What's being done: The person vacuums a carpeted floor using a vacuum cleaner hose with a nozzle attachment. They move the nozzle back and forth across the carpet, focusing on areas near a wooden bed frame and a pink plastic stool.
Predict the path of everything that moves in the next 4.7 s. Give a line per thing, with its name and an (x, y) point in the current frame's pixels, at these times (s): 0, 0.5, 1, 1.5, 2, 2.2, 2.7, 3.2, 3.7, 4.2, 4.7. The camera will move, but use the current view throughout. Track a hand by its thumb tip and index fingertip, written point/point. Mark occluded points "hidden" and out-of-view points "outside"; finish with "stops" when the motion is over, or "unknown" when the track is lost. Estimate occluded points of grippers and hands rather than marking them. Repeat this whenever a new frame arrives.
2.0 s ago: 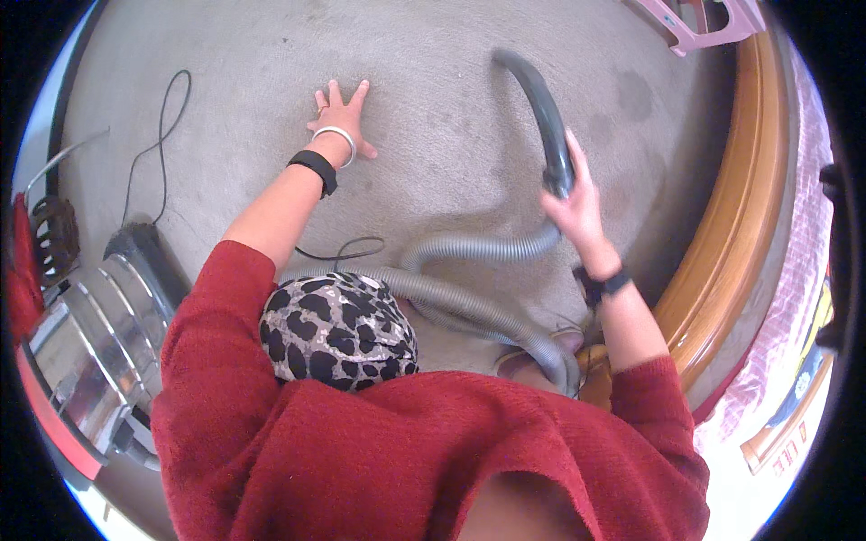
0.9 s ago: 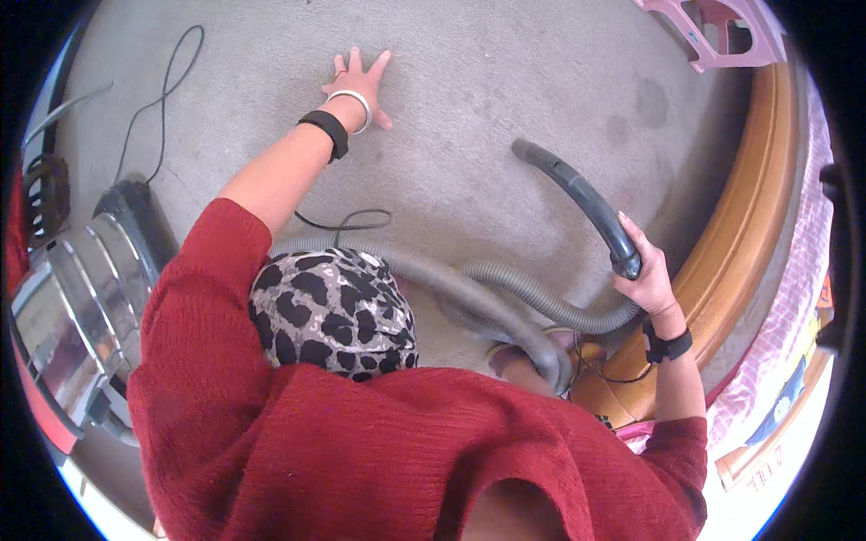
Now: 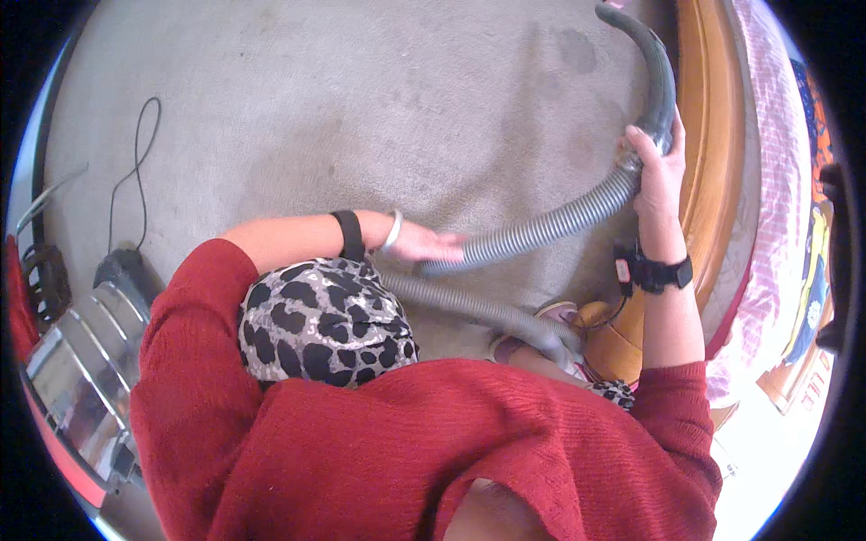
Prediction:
grey vacuum hose with curved nozzle: (660, 81) (569, 169) (554, 98) (552, 60) (544, 13) (544, 98) (519, 64) (494, 49) (454, 40) (563, 30) (563, 67)
left hand: (464, 273)/(471, 258) (400, 289)/(428, 282) (402, 187)/(418, 157) (355, 155)/(362, 86) unknown
right hand: (627, 130)/(658, 107) (540, 231)/(581, 200) (529, 152)/(568, 120) (533, 105)/(567, 68) (530, 51)/(559, 20) (533, 163)/(565, 116) (517, 123)/(540, 71) (487, 108)/(513, 62) (458, 101)/(475, 45) (541, 62)/(577, 42) (538, 110)/(578, 84)

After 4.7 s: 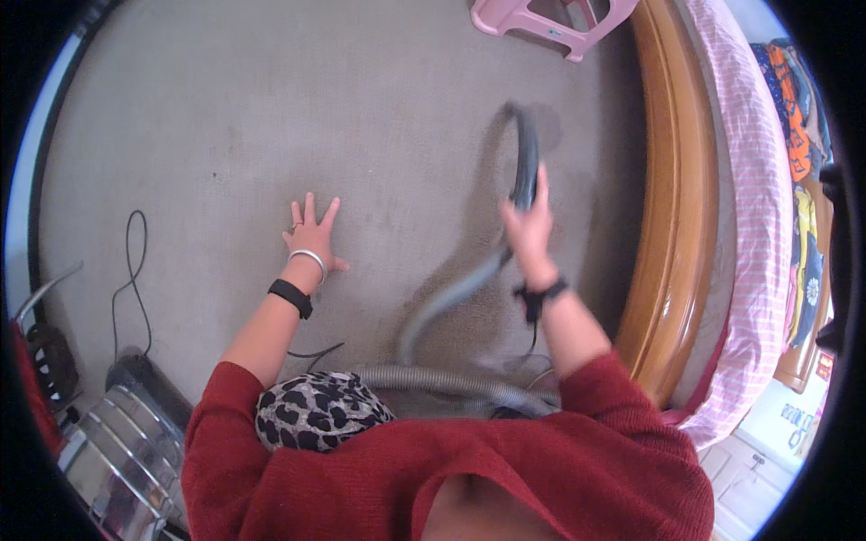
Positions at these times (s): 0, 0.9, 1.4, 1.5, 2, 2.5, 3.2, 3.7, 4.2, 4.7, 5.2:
grey vacuum hose with curved nozzle: (528, 153) (558, 218) (540, 245) (535, 296) (540, 275) (601, 271) (571, 310) (550, 298) (528, 312) (515, 249) (461, 216)
left hand: (340, 270)/(335, 201) (332, 268)/(330, 198) (327, 268)/(325, 198) (333, 262)/(328, 196) (380, 242)/(381, 180) (390, 243)/(393, 186) (389, 247)/(395, 191) (394, 249)/(400, 195) (373, 267)/(375, 202) (435, 425)/(466, 388) (422, 400)/(420, 381)
right hand: (507, 204)/(544, 168) (536, 278)/(575, 236) (524, 315)/(555, 267) (519, 367)/(553, 321) (510, 349)/(522, 330) (561, 304)/(569, 301) (531, 355)/(544, 353) (514, 357)/(529, 349) (513, 384)/(528, 368) (519, 323)/(532, 306) (480, 292)/(490, 270)

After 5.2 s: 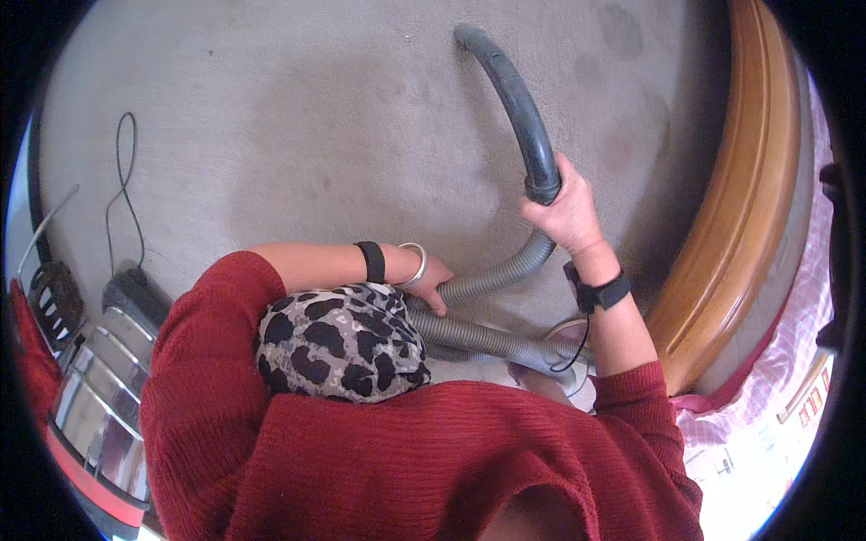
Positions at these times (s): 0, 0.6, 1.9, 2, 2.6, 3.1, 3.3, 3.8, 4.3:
grey vacuum hose with curved nozzle: (521, 105) (518, 140) (585, 319) (587, 335) (574, 329) (589, 321) (626, 318) (624, 284) (558, 224)
left hand: (441, 318)/(441, 293) (429, 323)/(433, 299) (408, 74)/(403, 37) (406, 75)/(401, 38) (404, 62)/(402, 26) (417, 47)/(413, 14) (415, 47)/(412, 14) (468, 287)/(488, 274) (415, 323)/(432, 316)
right hand: (533, 202)/(548, 177) (529, 236)/(547, 210) (537, 358)/(585, 336) (537, 366)/(586, 352) (521, 377)/(566, 366) (546, 365)/(571, 358) (583, 346)/(620, 337) (573, 311)/(619, 306) (522, 297)/(567, 259)

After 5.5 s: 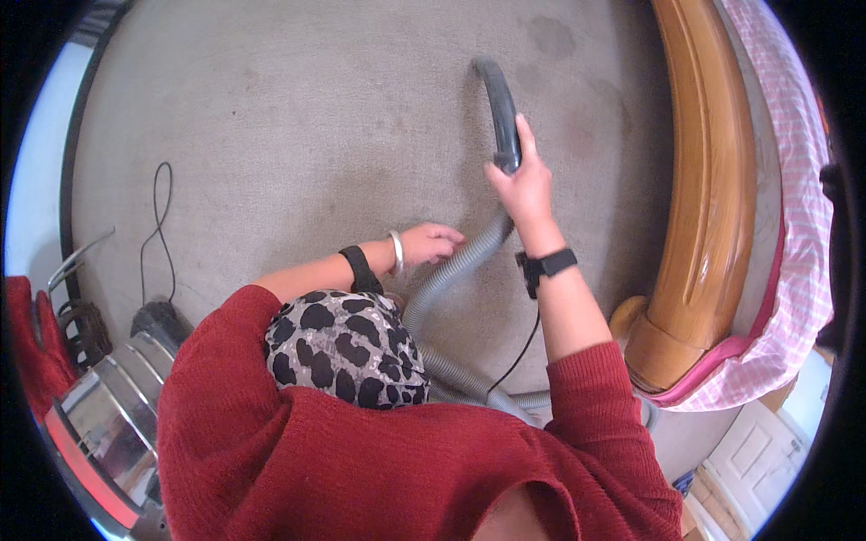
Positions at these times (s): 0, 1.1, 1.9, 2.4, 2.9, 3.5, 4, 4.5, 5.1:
grey vacuum hose with curved nozzle: (502, 108) (517, 106) (518, 132) (373, 109) (245, 179) (304, 88) (311, 107) (321, 85) (339, 89)
left hand: (447, 249)/(464, 244) (418, 240)/(440, 177) (467, 148)/(459, 128) (351, 166)/(347, 116) (252, 229)/(233, 187) (312, 149)/(286, 113) (307, 170)/(286, 125) (320, 141)/(297, 99) (334, 147)/(316, 101)
right hand: (496, 175)/(525, 126) (511, 167)/(539, 117) (470, 181)/(526, 147) (732, 270)/(752, 234) (706, 255)/(723, 219) (704, 280)/(721, 248) (707, 286)/(723, 254) (700, 291)/(720, 260) (702, 297)/(721, 265)

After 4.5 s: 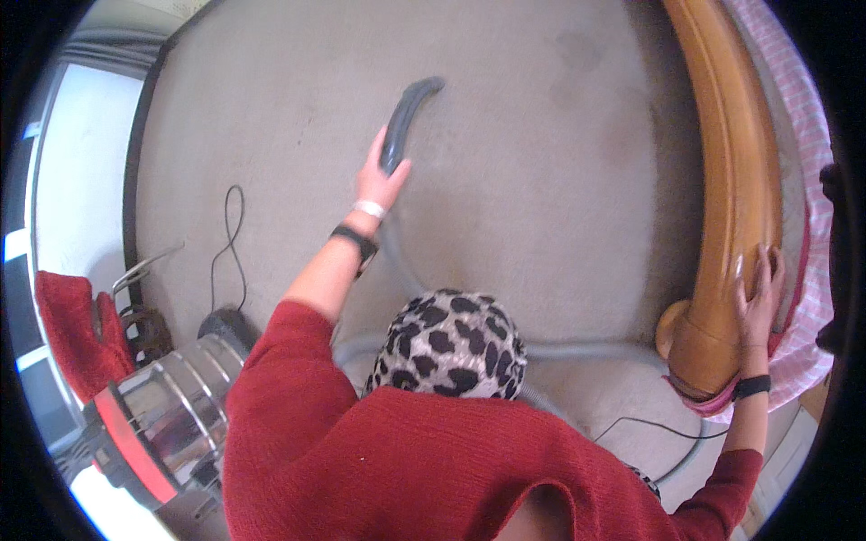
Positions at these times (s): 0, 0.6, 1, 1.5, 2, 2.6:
grey vacuum hose with curved nozzle: (403, 114) (421, 117) (371, 221) (394, 221) (429, 198) (384, 224)
left hand: (408, 164)/(382, 126) (422, 169)/(401, 128) (368, 273)/(354, 228) (375, 274)/(366, 227) (408, 250)/(403, 203) (371, 276)/(363, 230)

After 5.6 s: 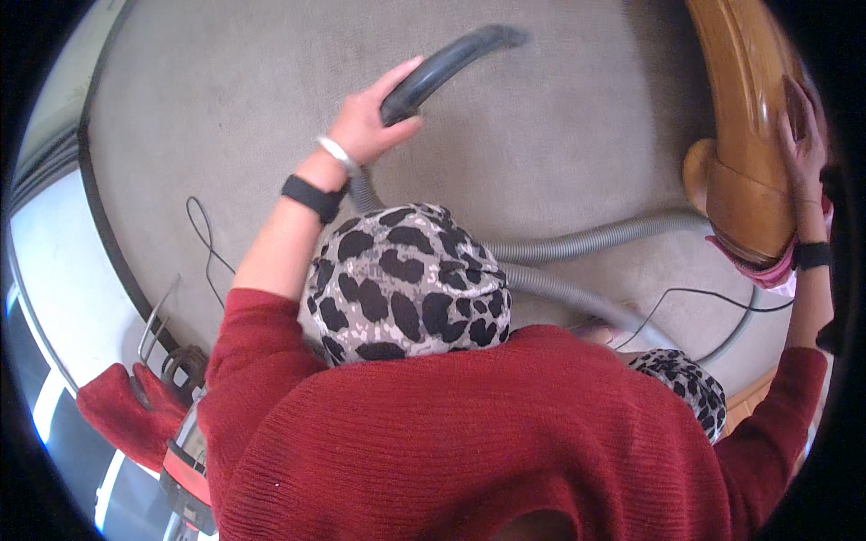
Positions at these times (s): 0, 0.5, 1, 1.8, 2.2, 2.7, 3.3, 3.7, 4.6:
grey vacuum hose with curved nozzle: (442, 64) (502, 108) (481, 143) (589, 132) (572, 126) (628, 144) (599, 78) outside (459, 7)
left hand: (399, 139)/(401, 80) (438, 154)/(467, 100) (422, 178)/(458, 129) (537, 151)/(582, 117) (523, 144)/(573, 112) (587, 149)/(629, 129) (552, 107)/(587, 66) (471, 18)/outside (427, 52)/outside

